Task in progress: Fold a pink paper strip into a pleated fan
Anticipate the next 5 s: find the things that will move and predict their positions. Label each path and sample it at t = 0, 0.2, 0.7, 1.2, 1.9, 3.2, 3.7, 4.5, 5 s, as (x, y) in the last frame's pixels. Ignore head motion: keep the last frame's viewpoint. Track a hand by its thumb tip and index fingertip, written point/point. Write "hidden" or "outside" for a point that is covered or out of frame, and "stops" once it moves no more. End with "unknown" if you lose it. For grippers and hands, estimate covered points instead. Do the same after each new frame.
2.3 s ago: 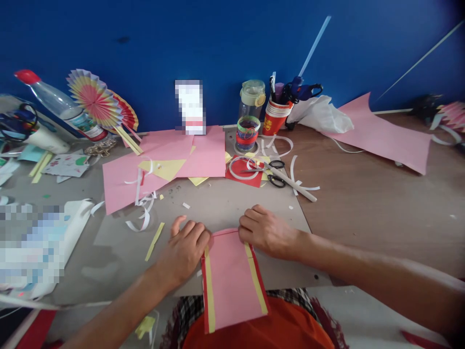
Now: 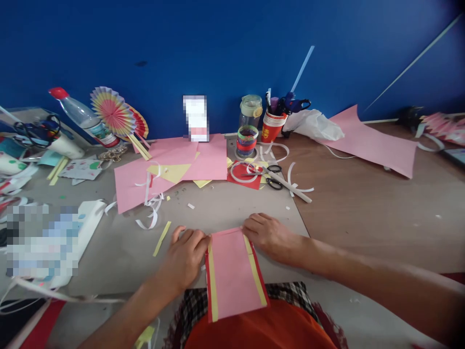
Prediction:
pink paper strip with yellow and red edges: (235, 271) (234, 270) (231, 271) (232, 273) (234, 269) (217, 182) (221, 214) stops
left hand: (196, 246)/(212, 241) (198, 246)/(213, 242) (200, 223)/(209, 224) (219, 227)/(220, 236) (214, 231)/(217, 234) (207, 214)/(212, 214) (215, 242)/(220, 246) (215, 236)/(219, 242) (217, 235)/(221, 242)
right hand: (251, 235)/(248, 236) (250, 238)/(248, 238) (249, 240)/(249, 241) (247, 243)/(248, 243) (252, 213)/(240, 213) (244, 203)/(242, 207) (241, 238)/(243, 243) (239, 233)/(240, 236) (239, 232)/(241, 233)

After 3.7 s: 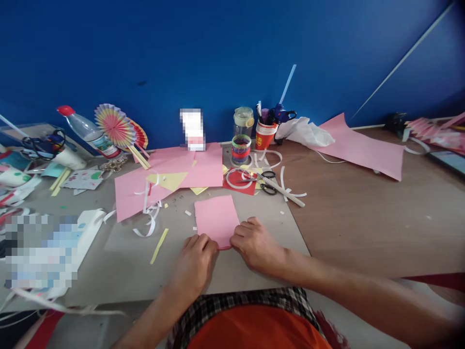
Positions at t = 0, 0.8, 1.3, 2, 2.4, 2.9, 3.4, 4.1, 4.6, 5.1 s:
left hand: (211, 248)/(216, 252) (211, 242)/(215, 248) (213, 241)/(217, 248) (213, 239)/(216, 246) (210, 240)/(214, 244) (210, 241)/(208, 246) (207, 242)/(199, 231) (210, 250)/(218, 248) (212, 246)/(216, 246) (210, 239)/(211, 246)
right hand: (237, 244)/(238, 249) (235, 238)/(236, 242) (235, 238)/(236, 239) (235, 236)/(235, 234) (235, 239)/(242, 232) (235, 238)/(243, 221) (236, 239)/(239, 206) (240, 228)/(241, 203) (236, 241)/(239, 239) (237, 232)/(238, 234)

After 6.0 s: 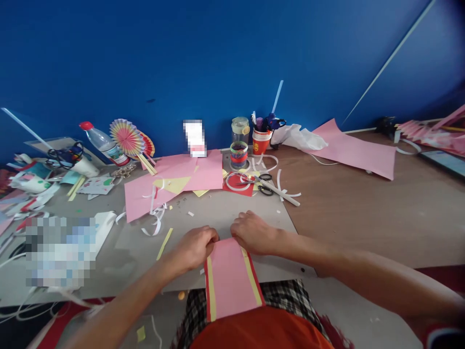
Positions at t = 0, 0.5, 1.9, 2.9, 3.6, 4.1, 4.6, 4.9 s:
pink paper strip with yellow and red edges: (231, 277) (234, 279) (233, 276) (231, 279) (239, 276) (239, 270) stops
left hand: (210, 244)/(215, 247) (215, 243)/(216, 247) (214, 241)/(216, 246) (226, 245)/(227, 249) (219, 239)/(226, 243) (217, 235)/(224, 235) (217, 240)/(220, 241) (220, 237)/(224, 240)
right hand: (238, 236)/(239, 238) (237, 239)/(238, 241) (227, 236)/(230, 240) (233, 242)/(232, 248) (239, 236)/(238, 243) stops

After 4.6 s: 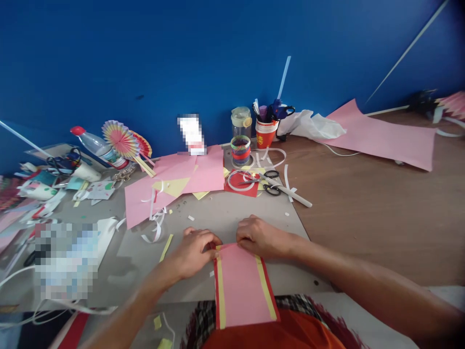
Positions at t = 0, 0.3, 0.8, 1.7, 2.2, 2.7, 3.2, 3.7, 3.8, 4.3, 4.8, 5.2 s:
right hand: (242, 242)/(246, 250) (242, 241)/(244, 249) (240, 240)/(245, 246) (250, 238)/(246, 234) (254, 237)/(255, 241) (253, 236)/(256, 242) (252, 236)/(256, 241) (252, 236)/(256, 241) (253, 236)/(255, 241) (254, 236)/(255, 240) (254, 237)/(257, 244) (257, 237)/(255, 240)

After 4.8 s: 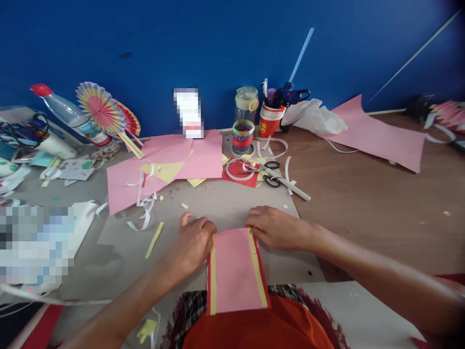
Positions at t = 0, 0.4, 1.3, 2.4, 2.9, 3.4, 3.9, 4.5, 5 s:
pink paper strip with yellow and red edges: (235, 269) (237, 269) (237, 272) (238, 272) (239, 273) (239, 272) (238, 273) (232, 262) (223, 228)
left hand: (209, 234)/(212, 242) (209, 233)/(212, 240) (205, 245)/(212, 249) (207, 250)/(216, 242) (208, 250)/(222, 238) (211, 239)/(213, 240) (209, 239)/(211, 244) (213, 243)/(214, 234) (202, 208)/(204, 214)
right hand: (251, 228)/(253, 234) (253, 227)/(251, 230) (261, 243)/(256, 245) (257, 242)/(256, 244) (259, 243)/(255, 246) (256, 227)/(249, 234) (250, 232)/(248, 235) (249, 226)/(245, 229) (239, 202)/(241, 208)

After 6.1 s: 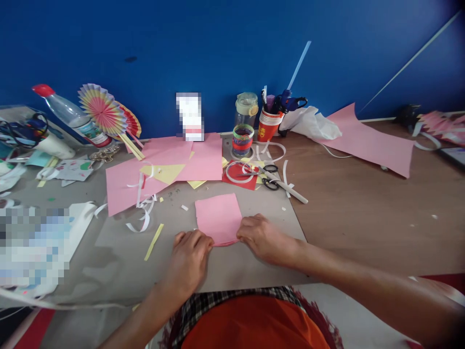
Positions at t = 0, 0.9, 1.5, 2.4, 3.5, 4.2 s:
pink paper strip with yellow and red edges: (219, 219) (218, 217) (218, 217) (218, 218) (238, 292) (236, 270)
left hand: (208, 243)/(214, 247) (204, 238)/(207, 244) (205, 238)/(209, 243) (207, 239)/(209, 245) (205, 275)/(201, 273) (206, 242)/(209, 246)
right hand: (243, 236)/(244, 244) (242, 232)/(242, 232) (241, 231)/(241, 232) (244, 233)/(245, 237) (272, 249)/(267, 259) (247, 231)/(245, 232)

